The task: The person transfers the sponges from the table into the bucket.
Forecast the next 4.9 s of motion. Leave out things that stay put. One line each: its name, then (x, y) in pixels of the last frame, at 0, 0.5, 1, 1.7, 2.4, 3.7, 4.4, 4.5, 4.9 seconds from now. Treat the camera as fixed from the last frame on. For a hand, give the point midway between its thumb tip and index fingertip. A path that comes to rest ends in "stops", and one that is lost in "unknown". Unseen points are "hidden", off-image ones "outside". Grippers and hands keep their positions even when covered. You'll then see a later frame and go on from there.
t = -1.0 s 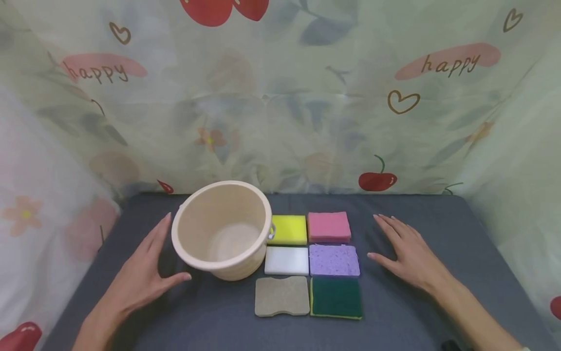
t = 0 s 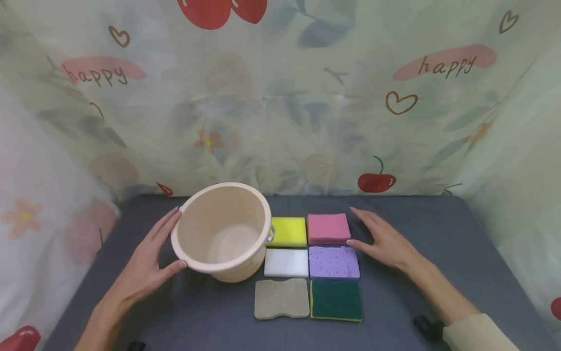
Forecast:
pink sponge: (329, 228) (329, 228) (329, 229) (330, 223) (329, 217) (309, 199) (286, 195) (282, 196) (267, 197)
left hand: (191, 235) (193, 235) (191, 226) (190, 222) stops
right hand: (347, 224) (338, 224) (332, 225) (334, 220) (334, 214) (316, 197) (293, 192) (289, 193) (273, 194)

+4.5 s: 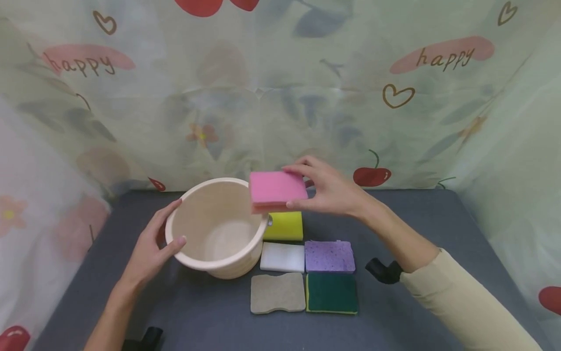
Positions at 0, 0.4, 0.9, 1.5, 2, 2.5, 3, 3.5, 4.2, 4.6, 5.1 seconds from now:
pink sponge: (278, 191) (262, 192) (245, 193) (231, 199) (222, 198) (216, 206) (214, 207) (212, 212) (216, 217) (231, 235) (231, 235)
right hand: (284, 188) (269, 189) (251, 189) (238, 194) (228, 198) (223, 202) (222, 205) (222, 209) (227, 215) (222, 214) (216, 212)

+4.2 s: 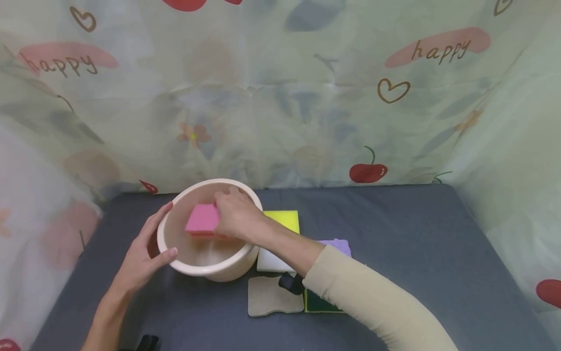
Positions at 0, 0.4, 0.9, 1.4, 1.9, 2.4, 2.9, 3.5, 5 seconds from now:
pink sponge: (209, 220) (225, 238) stops
right hand: (221, 217) (216, 216) (208, 215) (223, 210) (243, 211) (267, 212) (294, 216) (318, 227) (331, 245)

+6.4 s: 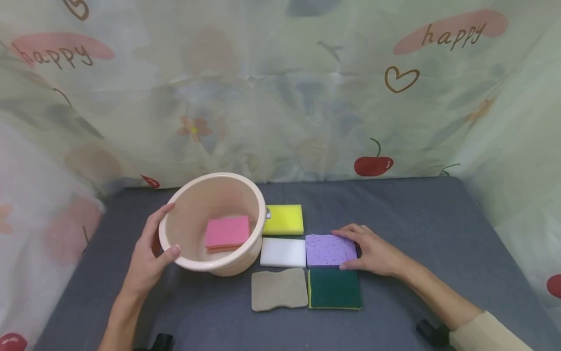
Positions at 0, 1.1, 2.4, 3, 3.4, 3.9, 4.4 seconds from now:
purple sponge: (331, 251) (336, 243) (336, 228) (332, 218) (331, 212) (322, 205) (310, 201)
right hand: (333, 246) (336, 240) (338, 226) (335, 216) (334, 211) (326, 206) (315, 202)

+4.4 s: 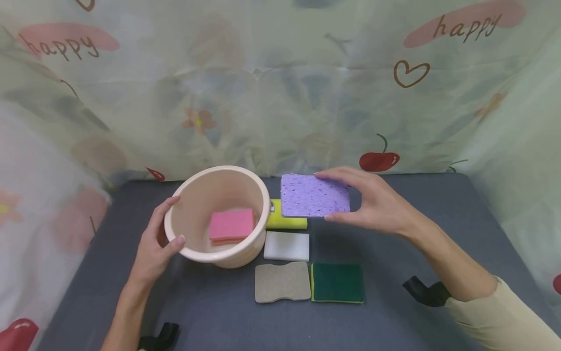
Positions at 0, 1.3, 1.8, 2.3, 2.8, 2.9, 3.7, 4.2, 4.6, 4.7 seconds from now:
purple sponge: (316, 197) (281, 198) (268, 201) (259, 202) (249, 203) (246, 204) (230, 213) (221, 209) (218, 212) (219, 214)
right hand: (319, 197) (287, 197) (275, 200) (267, 199) (255, 201) (253, 202) (237, 209) (229, 207) (225, 211) (224, 212)

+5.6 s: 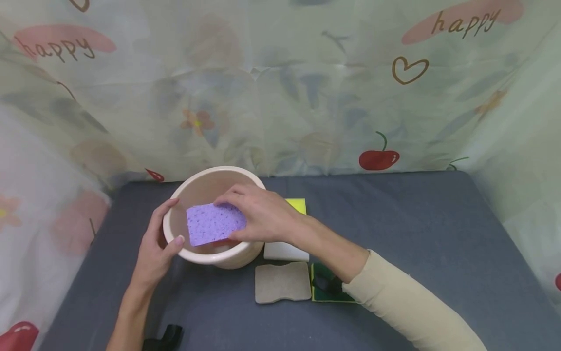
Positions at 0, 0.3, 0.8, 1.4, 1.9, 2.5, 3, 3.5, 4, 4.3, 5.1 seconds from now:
purple sponge: (218, 222) (217, 225) (218, 231) (217, 232) (227, 238) stops
right hand: (225, 219) (224, 222) (225, 225) (225, 228) (222, 223) (231, 217) (258, 215) (284, 220) (306, 228) (315, 235) (331, 255)

